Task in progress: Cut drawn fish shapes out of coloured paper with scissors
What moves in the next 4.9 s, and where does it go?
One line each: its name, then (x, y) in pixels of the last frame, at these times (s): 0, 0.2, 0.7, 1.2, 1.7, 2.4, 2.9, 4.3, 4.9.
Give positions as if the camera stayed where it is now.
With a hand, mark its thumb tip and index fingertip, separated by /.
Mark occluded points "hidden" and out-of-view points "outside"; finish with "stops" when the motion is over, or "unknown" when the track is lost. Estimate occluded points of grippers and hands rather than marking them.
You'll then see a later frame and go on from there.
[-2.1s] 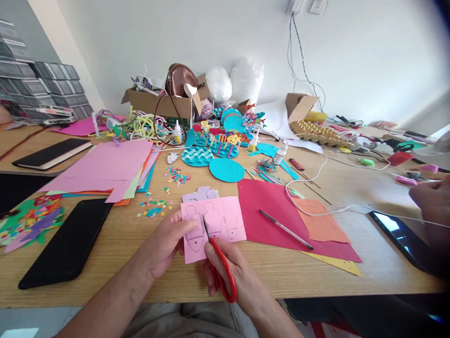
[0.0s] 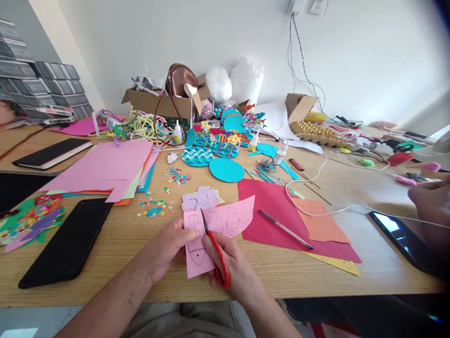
red-handled scissors: (214, 248) (220, 246) (231, 254) (247, 228) (250, 222) (268, 207) (245, 195) (267, 193) (241, 276)
pink paper sheet with fish drawings: (217, 225) (216, 226) (237, 227) (237, 227) (237, 227) (247, 227) (247, 227) (235, 227) (198, 189)
pink paper strip with one fish: hidden hidden (201, 220) (198, 205) (201, 196) (201, 196) (201, 196) hidden hidden
left hand: (209, 233)/(220, 225) (202, 222)/(205, 226) (201, 215)/(206, 213) (194, 202)/(200, 192) (223, 223)/(220, 213) (226, 223)/(224, 216) (225, 223)/(224, 216) (205, 212)/(207, 204) (197, 198)/(198, 193)
right hand: (202, 234)/(203, 256) (209, 233)/(208, 261) (222, 250)/(232, 255) (248, 232)/(244, 226) (253, 229)/(249, 221) (265, 212)/(268, 214) (250, 201)/(249, 200) (251, 206)/(259, 202) (229, 265)/(240, 289)

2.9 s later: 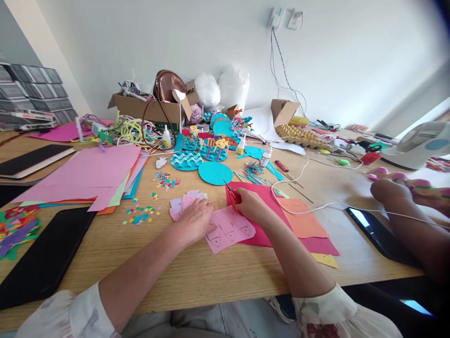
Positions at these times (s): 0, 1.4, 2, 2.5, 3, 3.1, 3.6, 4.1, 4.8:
red-handled scissors: (233, 197) (249, 195) (224, 277) (215, 270) (212, 263) stops
pink paper sheet with fish drawings: (229, 229) (203, 229) (167, 195) (181, 198) (186, 204) (187, 204) (185, 204) (189, 212) (185, 215)
left hand: (214, 226)/(213, 219) (190, 216)/(193, 208) (182, 203)/(184, 198) (187, 208)/(188, 208) (189, 211)/(190, 216) (190, 212)/(189, 217) (189, 214)/(185, 220) (194, 219)/(193, 220) (197, 222)/(197, 221)
right hand: (237, 203)/(236, 203) (234, 208)/(243, 203) (213, 268)/(224, 290) (198, 256)/(210, 280) (197, 247)/(205, 273) (196, 245)/(206, 272) (194, 248)/(205, 271) (197, 244)/(203, 270) (196, 241)/(195, 265)

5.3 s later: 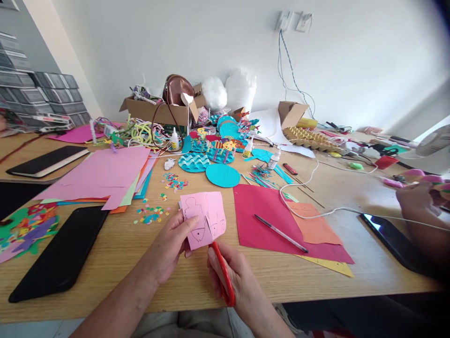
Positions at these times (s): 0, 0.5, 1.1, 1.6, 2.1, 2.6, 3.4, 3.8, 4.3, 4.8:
red-handled scissors: (221, 263) (221, 263) (222, 265) (222, 264) (222, 262) (221, 263) (218, 265) (218, 260) (225, 256) (229, 256)
pink paper sheet with fish drawings: (204, 219) (209, 219) (207, 220) (210, 223) (213, 227) (208, 234) (206, 237) (205, 236) (232, 205) (232, 205)
pink paper strip with one fish: hidden hidden hidden hidden hidden hidden hidden hidden (191, 216) (200, 203)
left hand: (205, 217)/(207, 215) (205, 218)/(208, 214) (205, 218)/(206, 216) (208, 224)/(203, 230) (209, 227)/(203, 235) (208, 224)/(208, 225) (204, 225)/(204, 228) (206, 229)/(207, 232) (198, 205)/(199, 205) (218, 221)/(226, 211)
right hand: (208, 245)/(210, 271) (207, 244)/(209, 269) (209, 247)/(210, 272) (209, 245)/(207, 271) (211, 244)/(209, 269) (211, 247)/(212, 273) (207, 246)/(207, 273) (208, 243)/(209, 270) (214, 246)/(219, 267) (218, 247)/(226, 267)

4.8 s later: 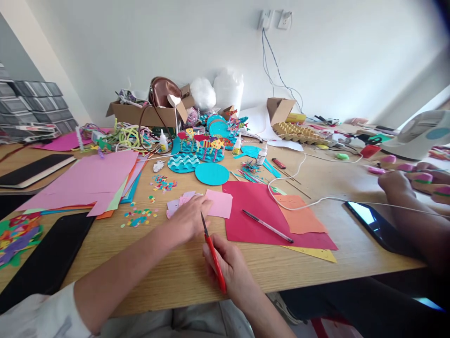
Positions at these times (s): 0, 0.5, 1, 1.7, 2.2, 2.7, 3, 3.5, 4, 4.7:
red-handled scissors: (212, 252) (224, 250) (251, 224) (229, 213) (224, 198) (206, 274) (201, 268) (197, 263) stops
pink paper sheet with fish drawings: (218, 204) (220, 200) (216, 187) (168, 223) (162, 225) (148, 200) (148, 204) (145, 206) (146, 211) (152, 218)
left hand: (206, 219)/(214, 209) (223, 213)/(222, 209) (211, 192)/(216, 183) (180, 215)/(180, 220) (183, 227)/(180, 229) (174, 209)/(174, 210) (176, 213)/(176, 215) (176, 212)/(176, 215) (180, 218)/(179, 223) (184, 223)/(184, 228)
right hand: (201, 244)/(210, 263) (212, 239)/(218, 258) (234, 221)/(237, 220) (209, 219)/(219, 212) (210, 203)/(217, 203) (191, 261)/(203, 286) (187, 257)/(198, 277) (185, 250)/(196, 273) (185, 250)/(195, 273) (186, 249)/(184, 272)

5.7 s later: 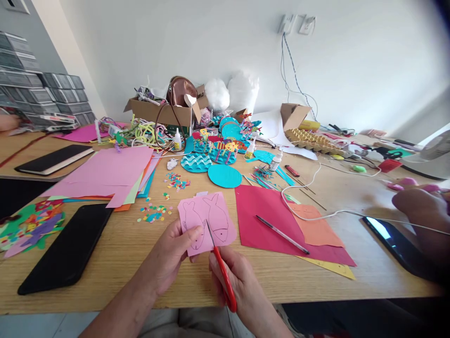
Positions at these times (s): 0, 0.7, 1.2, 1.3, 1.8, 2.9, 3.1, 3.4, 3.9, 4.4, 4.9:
red-handled scissors: (221, 266) (236, 285) (224, 266) (222, 264) (219, 264) (217, 261) (217, 260) (217, 257) (217, 254) (219, 248) (258, 243)
pink paper sheet with fish drawings: (207, 223) (197, 221) (204, 227) (205, 228) (202, 228) (203, 233) (203, 234) (205, 236) (206, 237) (204, 234) (228, 246)
left hand: (206, 224)/(207, 226) (200, 217)/(200, 210) (205, 223)/(210, 217) (205, 223)/(211, 216) (203, 224)/(209, 217) (206, 230)/(214, 223) (207, 232)/(216, 223) (210, 235)/(218, 224) (211, 236)/(220, 229) (207, 232)/(215, 233) (211, 234)/(212, 233)
right hand: (209, 251)/(208, 275) (220, 273)/(232, 305) (210, 249)/(215, 277) (209, 249)/(215, 277) (206, 248)/(212, 278) (205, 247)/(211, 274) (205, 247)/(209, 272) (205, 244)/(207, 269) (206, 237)/(203, 259) (210, 237)/(207, 261) (240, 244)/(249, 248)

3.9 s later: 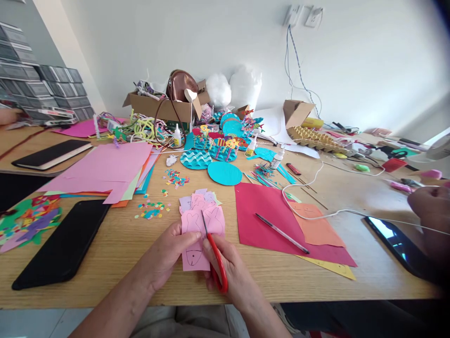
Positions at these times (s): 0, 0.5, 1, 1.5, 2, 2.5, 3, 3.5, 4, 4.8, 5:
red-handled scissors: (214, 253) (217, 246) (257, 241) (262, 260) (250, 259) (247, 259) (249, 261) (241, 253) (283, 235) (304, 224) (309, 224)
pink paper sheet with fish drawings: (203, 235) (202, 231) (226, 244) (227, 248) (225, 248) (227, 256) (210, 220) (205, 202) stops
pink paper strip with one fish: hidden hidden (197, 236) (198, 212) (198, 212) (198, 212) hidden hidden hidden hidden hidden
left hand: (208, 235)/(218, 227) (204, 230)/(212, 231) (209, 232)/(210, 231) (226, 247)/(234, 237) (222, 245)/(233, 230) (223, 251)/(232, 230) (206, 221)/(217, 212) (203, 221)/(211, 213) (237, 223)/(235, 211) (251, 223)/(255, 217) (245, 223)/(247, 219)
right hand: (203, 235)/(200, 258) (207, 235)/(204, 260) (238, 242)/(248, 246) (246, 257)/(244, 254) (234, 259)/(232, 252) (232, 261)/(232, 252) (236, 261)/(232, 256) (244, 262)/(239, 263) (284, 239)/(282, 236) (309, 230)/(307, 228) (317, 231)/(309, 227)

